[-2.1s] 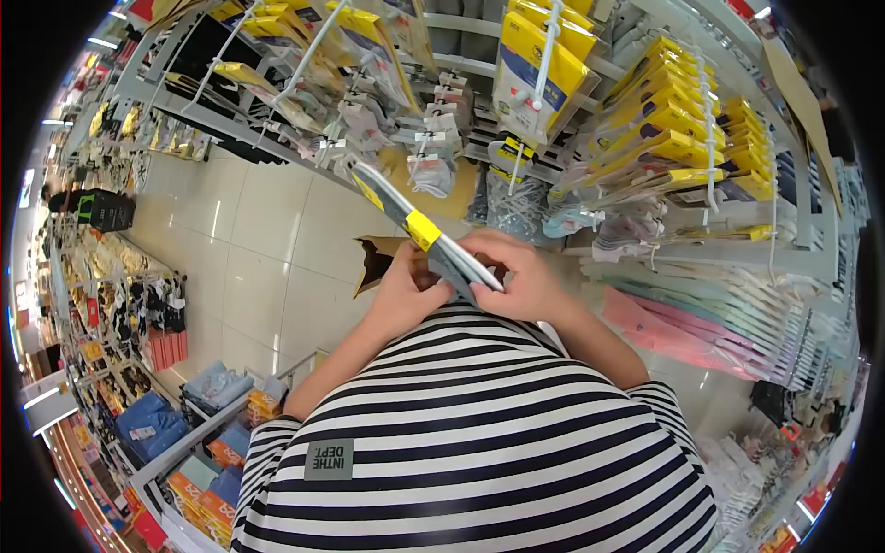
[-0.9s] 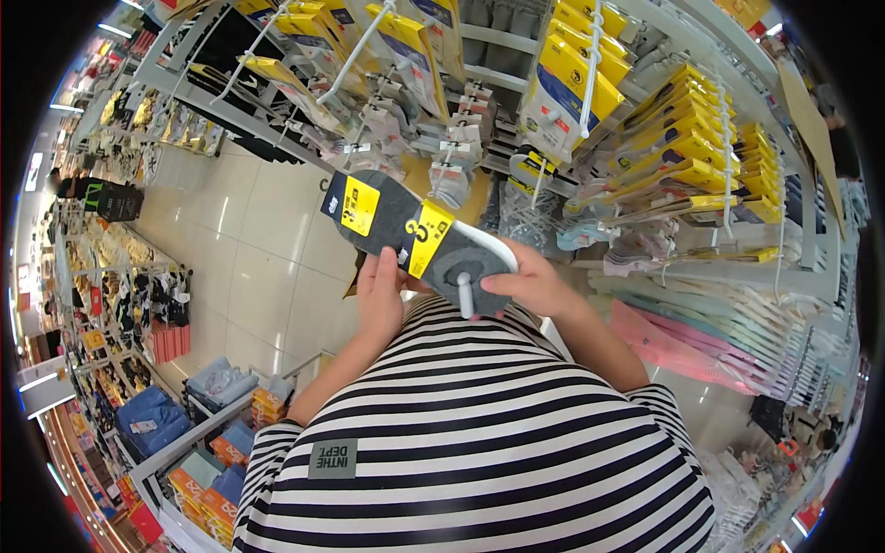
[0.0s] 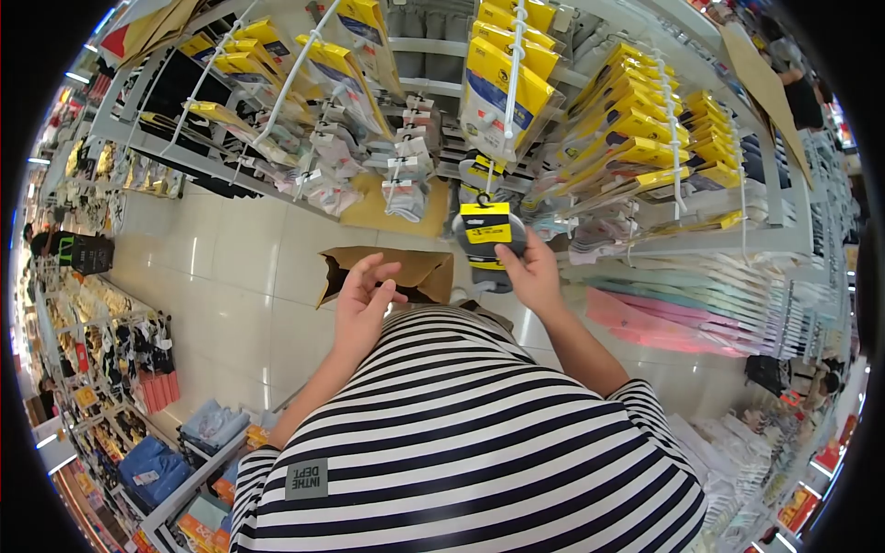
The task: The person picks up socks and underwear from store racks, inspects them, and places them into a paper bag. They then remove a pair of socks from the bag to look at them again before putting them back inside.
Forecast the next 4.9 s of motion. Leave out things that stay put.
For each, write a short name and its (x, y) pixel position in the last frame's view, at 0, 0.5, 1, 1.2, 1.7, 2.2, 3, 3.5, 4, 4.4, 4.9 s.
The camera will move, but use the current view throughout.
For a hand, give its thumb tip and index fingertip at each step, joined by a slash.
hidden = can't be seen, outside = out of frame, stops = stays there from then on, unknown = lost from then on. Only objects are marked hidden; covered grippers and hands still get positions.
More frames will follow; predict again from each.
dark gray sock pack with yellow labels: (485, 243) (493, 239) (482, 227) (486, 223) (483, 200) stops
light blue and gray sock pack: (550, 225) (550, 225) (550, 225) (550, 225) (550, 225) (560, 239) (532, 347) (346, 354) (284, 383) (357, 378) (391, 371)
brown paper bag: (389, 276) (387, 287) (374, 290) (374, 288) (384, 288) (406, 294) (403, 318) (349, 314) (334, 321) (362, 318) (378, 304)
left hand: (389, 283)/(382, 255) (386, 288)/(381, 262) (376, 292)/(370, 268) (376, 292)/(370, 268) (382, 289)/(379, 269) (413, 290)/(410, 270) (457, 330)/(451, 292) (412, 323)/(413, 297) (396, 323)/(392, 285) (425, 306)/(429, 279) (440, 306)/(445, 282)
right hand: (495, 249)/(499, 231) (499, 245)/(509, 235) (491, 228)/(495, 216) (495, 224)/(501, 211) (489, 212)/(502, 203) (555, 235)/(572, 219) (507, 280)/(506, 259) (432, 329)/(433, 290) (424, 358)/(416, 317) (485, 329)/(478, 301) (513, 320)/(508, 306)

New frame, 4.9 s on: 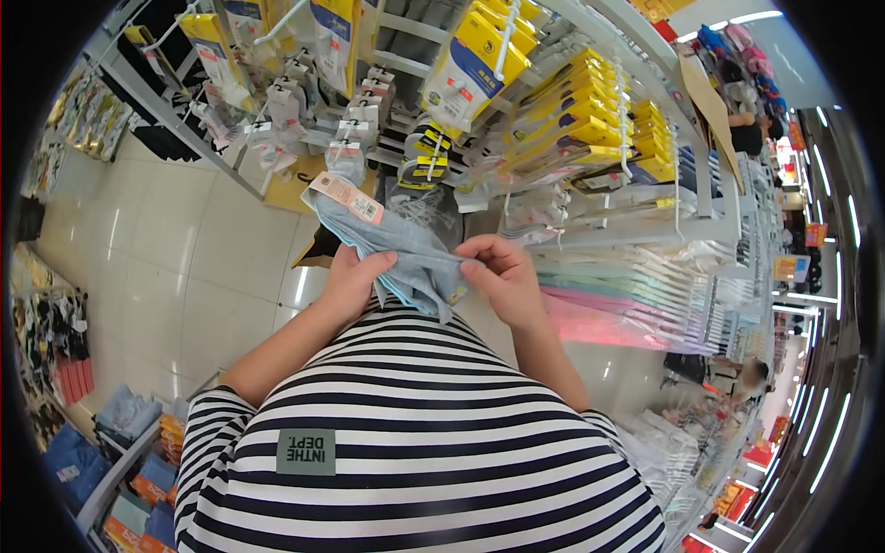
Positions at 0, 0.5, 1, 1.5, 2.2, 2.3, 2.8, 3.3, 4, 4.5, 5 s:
light blue and gray sock pack: (387, 245) (398, 249) (370, 242) (370, 235) (377, 235) (373, 232) (430, 229) (495, 267) (509, 232) (494, 211) (494, 211)
brown paper bag: (321, 249) (321, 255) (308, 252) (301, 260) (306, 246) (307, 238) (307, 239) (356, 241) (439, 276) (451, 301) (479, 272)
left hand: (387, 254)/(392, 233) (394, 254)/(401, 232) (378, 242)/(381, 224) (376, 237)/(377, 220) (386, 243)/(385, 229) (402, 263)/(398, 239) (396, 279)/(388, 232) (429, 284)/(423, 268) (453, 286)/(447, 277) (457, 299)/(449, 292) (483, 288)/(478, 281)
right hand: (464, 267)/(459, 254) (474, 284)/(460, 283) (425, 289)/(424, 271) (412, 297)/(421, 281) (416, 295)/(438, 259) (395, 288)/(428, 225) (439, 223)/(434, 212) (522, 257)/(520, 248) (508, 226)/(519, 209) (490, 246)/(505, 234) (537, 240)/(539, 229)

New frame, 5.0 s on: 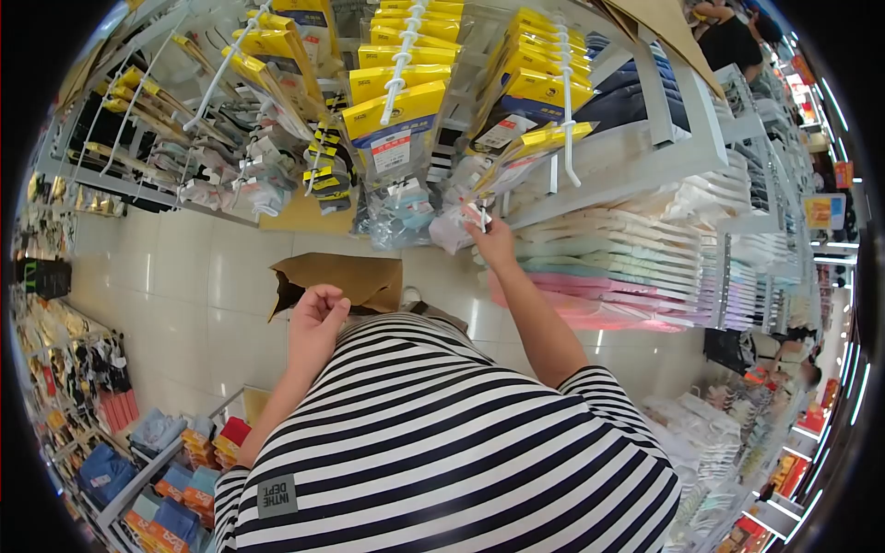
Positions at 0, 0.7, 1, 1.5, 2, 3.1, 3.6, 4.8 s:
lilac, blue and gray sock pack with pink label: (458, 225) (338, 270) (286, 287) (292, 252) (274, 310) (267, 309) (270, 293) (276, 303)
brown paper bag: (336, 283) (263, 345) (236, 331) (243, 329) (240, 355) (233, 352) (233, 331) (239, 338)
left hand: (343, 300)/(338, 293) (333, 325)/(320, 286) (289, 316)/(290, 302) (308, 317)/(277, 281) (287, 323)/(265, 282) (293, 324)/(286, 298) (286, 333)/(282, 296) (289, 330)/(284, 294)
right hand: (465, 225)/(472, 211) (322, 281)/(315, 262) (306, 323)/(290, 291) (282, 283)/(276, 267) (310, 340)/(282, 305) (308, 316)/(280, 298) (301, 273)/(277, 282) (295, 290)/(287, 279)

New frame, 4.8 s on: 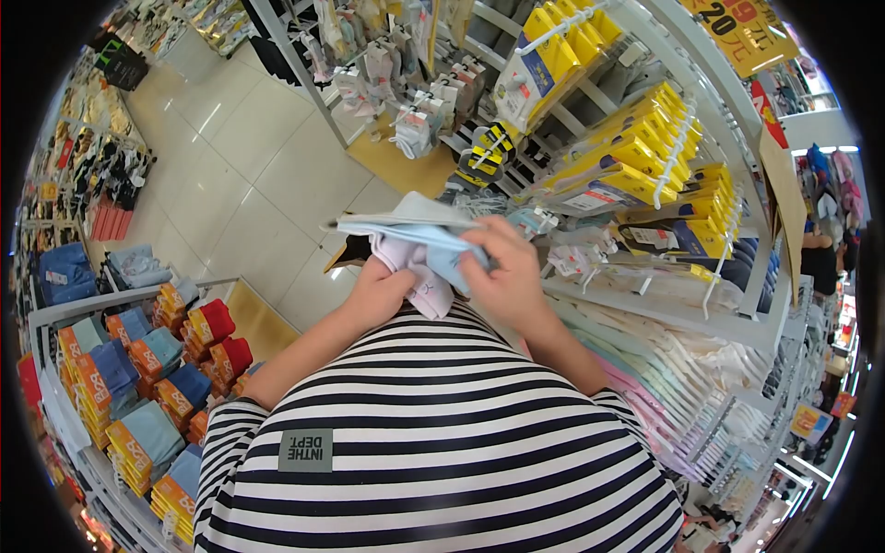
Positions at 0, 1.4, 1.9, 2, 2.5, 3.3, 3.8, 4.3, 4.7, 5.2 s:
lilac, blue and gray sock pack with pink label: (412, 246) (473, 218) (535, 288) (545, 305) (579, 308) (553, 268) (553, 268) (553, 268) hidden hidden
brown paper bag: (351, 253) (357, 222) (446, 261) (464, 268) (499, 295) (397, 283) (250, 223) (182, 233) (184, 238) (166, 190)
left hand: (414, 279)/(427, 244) (438, 260)/(429, 200) (456, 257)/(453, 225) (464, 261)/(463, 231) (485, 292)/(488, 267) (412, 275)/(407, 251) (269, 218)/(269, 207) (205, 222)/(204, 217) (190, 231)/(189, 228) (170, 182)/(169, 181)
right hand: (469, 255)/(468, 240) (485, 219)/(476, 200) (542, 301)/(553, 275) (557, 307)/(571, 289) (582, 313)/(589, 303) (513, 315)/(512, 319) (435, 303)/(442, 308) (394, 262)/(401, 262) (369, 221)/(378, 221) (280, 88)/(304, 73)

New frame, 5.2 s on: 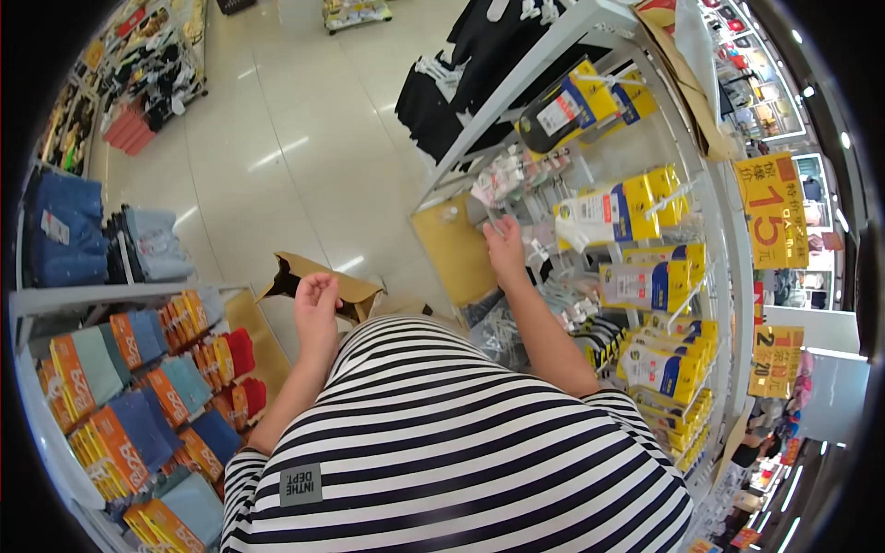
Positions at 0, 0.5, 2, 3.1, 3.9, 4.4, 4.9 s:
pink, white and blue sock pack with white label: (496, 184) (496, 178) (389, 96) (411, 89) (410, 68) (402, 60) (410, 65)
brown paper bag: (322, 288) (345, 190) (370, 66) (449, 102) (414, 60) (422, 57) (423, 55)
left hand: (333, 281)/(329, 276) (348, 203)/(344, 196) (363, 90)/(377, 88) (419, 77)/(426, 100) (416, 77)/(419, 82) (406, 65)/(408, 72) (412, 74)/(416, 76)
right hand: (485, 229)/(503, 218) (502, 171)/(511, 167) (376, 86)/(401, 85) (426, 129)/(436, 121) (427, 97)/(450, 78) (408, 75)/(418, 61) (425, 85)/(429, 75)

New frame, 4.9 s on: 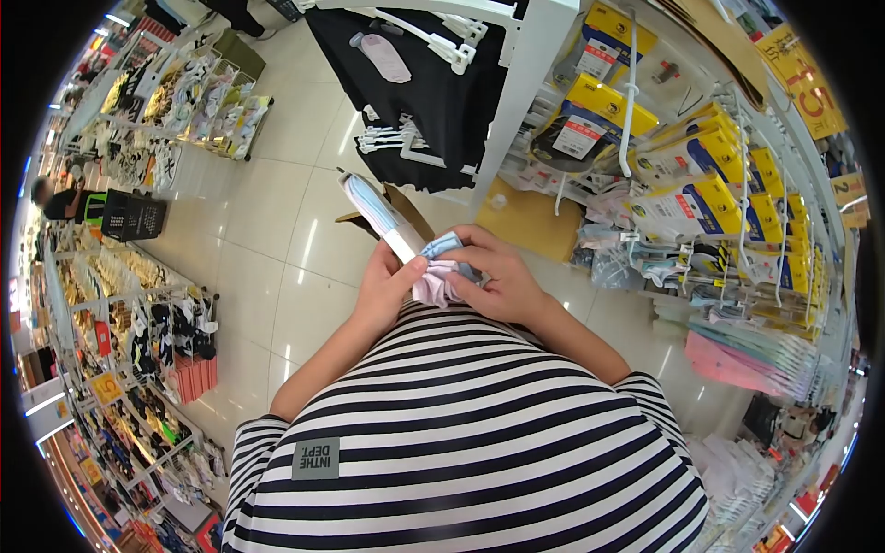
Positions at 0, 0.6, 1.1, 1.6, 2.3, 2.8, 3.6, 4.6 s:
pink, white and blue sock pack with white label: (400, 238) (406, 236) (423, 237) (500, 243) (560, 216) (545, 188) stops
black socks in a yellow package: (588, 129) (588, 129) (588, 129) (588, 129) (588, 129) (588, 129) (584, 205) (586, 159)
brown paper bag: (397, 214) (405, 214) (362, 235) (431, 236) (443, 246) (429, 247) (423, 246) (436, 241)
left hand: (420, 259)/(414, 234) (426, 267)/(410, 235) (406, 249)/(400, 227) (431, 257)/(425, 220) (438, 256)/(434, 225) (421, 259)/(416, 229) (420, 258)/(419, 230) (424, 257)/(424, 233)
right hand: (456, 276)/(446, 260) (442, 288)/(447, 243) (480, 268)/(473, 221) (506, 249)/(511, 223) (566, 221)/(573, 214) (574, 207)/(593, 190) (594, 224)/(583, 206) (598, 183)/(597, 174)

